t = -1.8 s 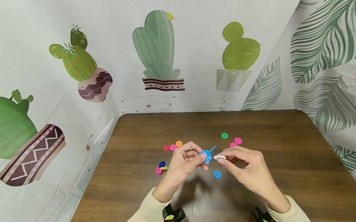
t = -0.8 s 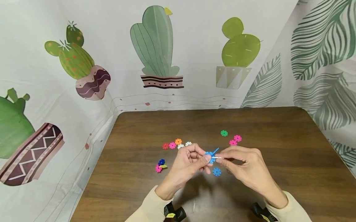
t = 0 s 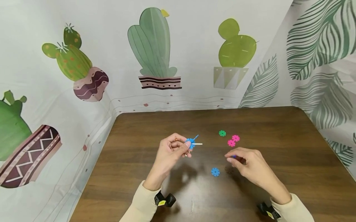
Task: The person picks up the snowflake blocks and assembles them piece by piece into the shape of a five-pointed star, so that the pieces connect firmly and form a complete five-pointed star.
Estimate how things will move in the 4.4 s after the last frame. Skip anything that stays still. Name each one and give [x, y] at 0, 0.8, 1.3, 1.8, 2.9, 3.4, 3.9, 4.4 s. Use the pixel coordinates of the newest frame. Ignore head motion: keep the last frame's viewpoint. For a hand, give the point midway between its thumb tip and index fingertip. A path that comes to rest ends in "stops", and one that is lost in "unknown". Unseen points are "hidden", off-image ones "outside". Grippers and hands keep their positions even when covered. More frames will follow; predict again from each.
joined pair of blue snowflake blocks: [190, 143] [176, 164] stops
white snowflake block: [197, 144] [179, 168] [176, 170] stops
yellow-green snowflake block: hidden [186, 153] [186, 153] [187, 153] [201, 157] [207, 163] [209, 165] [209, 169]
brown snowflake block: [229, 170] [229, 170] [229, 170] [229, 170] [224, 157] [219, 161] [219, 164] [217, 169]
left hand: [191, 145] [175, 164] [178, 159] [187, 157] [202, 160] [206, 166] [208, 168] [209, 172]
right hand: [228, 160] [228, 170] [228, 172] [228, 172] [224, 161] [220, 165] [219, 170] [218, 174]

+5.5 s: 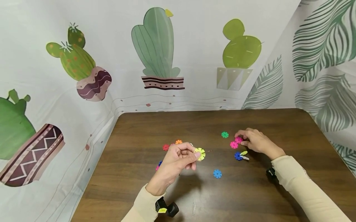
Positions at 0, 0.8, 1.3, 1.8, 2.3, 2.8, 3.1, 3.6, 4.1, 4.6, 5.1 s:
yellow-green snowflake block: [200, 154] [198, 151] [203, 156] [206, 159] [211, 162] [244, 166] [245, 172] stops
brown snowflake block: [207, 152] [205, 145] [210, 150] [212, 152] [218, 155] hidden hidden hidden hidden hidden hidden
pink snowflake block: [239, 141] [236, 135] [214, 155] [216, 158] [221, 161] [251, 165] [253, 171] stops
white snowflake block: [182, 149] [182, 149] [182, 149] [182, 149] [182, 149] [182, 149] [182, 149] [183, 148] [182, 149] [181, 149] [177, 143]
left hand: [200, 157] [200, 152] [204, 157] [206, 161] [211, 162] [187, 147] [183, 148] [183, 149] [184, 150] [182, 150] [177, 145]
right hand: [239, 141] [235, 139] [215, 160] [216, 164] [221, 165] [250, 168] [253, 175] [256, 174] [257, 172] [255, 168] [248, 166]

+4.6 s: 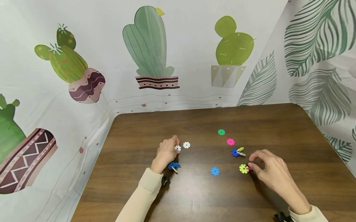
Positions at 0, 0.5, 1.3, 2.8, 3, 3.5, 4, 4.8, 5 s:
white snowflake block: [177, 148] [172, 143] [173, 145] [176, 146] [176, 145] [177, 145] [189, 154] [201, 163] [201, 164]
blue snowflake block: [215, 171] [215, 171] [215, 171] [224, 166] [227, 158] [233, 150] [223, 151] [212, 160] [213, 161]
left hand: [179, 149] [173, 144] [174, 144] [177, 146] [177, 146] [177, 147] [188, 155] [201, 164] [202, 165]
right hand: [251, 164] [244, 163] [219, 170] [223, 171] [226, 163] [233, 154] [223, 156] [212, 165] [212, 165]

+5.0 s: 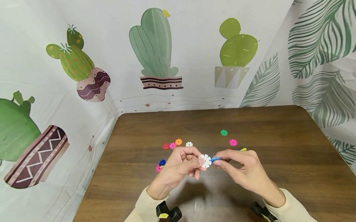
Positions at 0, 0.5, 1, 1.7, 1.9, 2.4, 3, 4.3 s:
white snowflake block: [205, 161] [206, 162] [206, 160] [199, 152] [197, 150] stops
blue snowflake block: [216, 159] [216, 161] [215, 159] [207, 150] [206, 148] [204, 147] [204, 145] [200, 141]
pink snowflake block: [233, 142] [233, 142] [233, 142] [233, 142] [233, 142] [233, 142] [232, 143] [223, 138]
left hand: [205, 163] [207, 164] [207, 162] [200, 153] [198, 151] [198, 149] stops
right hand: [216, 164] [216, 166] [215, 164] [237, 135] [242, 133] [236, 141] [234, 143] [224, 141]

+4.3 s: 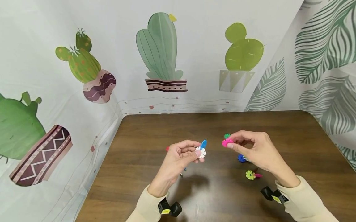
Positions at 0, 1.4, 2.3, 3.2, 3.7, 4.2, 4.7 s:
white snowflake block: [200, 152] [209, 154] [210, 153] [210, 153] [210, 153] [213, 153] [214, 152]
blue snowflake block: [204, 144] [215, 147] [216, 147] [216, 146] [216, 146] [219, 146] [220, 145]
pink snowflake block: [228, 143] [220, 154] [221, 153] [218, 152] [218, 153] [222, 153] [223, 151]
left hand: [203, 150] [211, 152] [212, 151] [212, 151] [213, 150] stops
right hand: [228, 145] [220, 158] [221, 157] [220, 157] [219, 157] [222, 157] [223, 155]

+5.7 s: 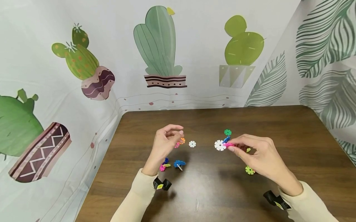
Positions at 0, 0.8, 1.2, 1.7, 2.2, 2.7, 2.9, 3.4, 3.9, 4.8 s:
white snowflake block: [220, 146] [217, 175] [218, 179] [218, 179] [218, 179] [218, 179] [218, 179] [218, 179] [215, 176] [209, 175]
blue snowflake block: [226, 139] [220, 170] [220, 173] [221, 173] [221, 173] [221, 173] [221, 173] [221, 173] [218, 169] [212, 170]
pink snowflake block: [229, 145] [223, 173] [224, 177] [225, 178] [225, 178] [225, 178] [225, 178] [225, 178] [222, 174] [217, 174]
red snowflake block: hidden hidden [169, 145] [169, 144] [167, 144] [181, 146] [188, 150] [193, 159] stops
left hand: [184, 132] [171, 138] [172, 143] [171, 145] [170, 145] [184, 147] [191, 148] [195, 159] [198, 160] [209, 177]
right hand: [228, 150] [224, 176] [225, 179] [226, 179] [230, 175] [227, 174] [227, 173] [227, 180] [225, 176] [221, 177]

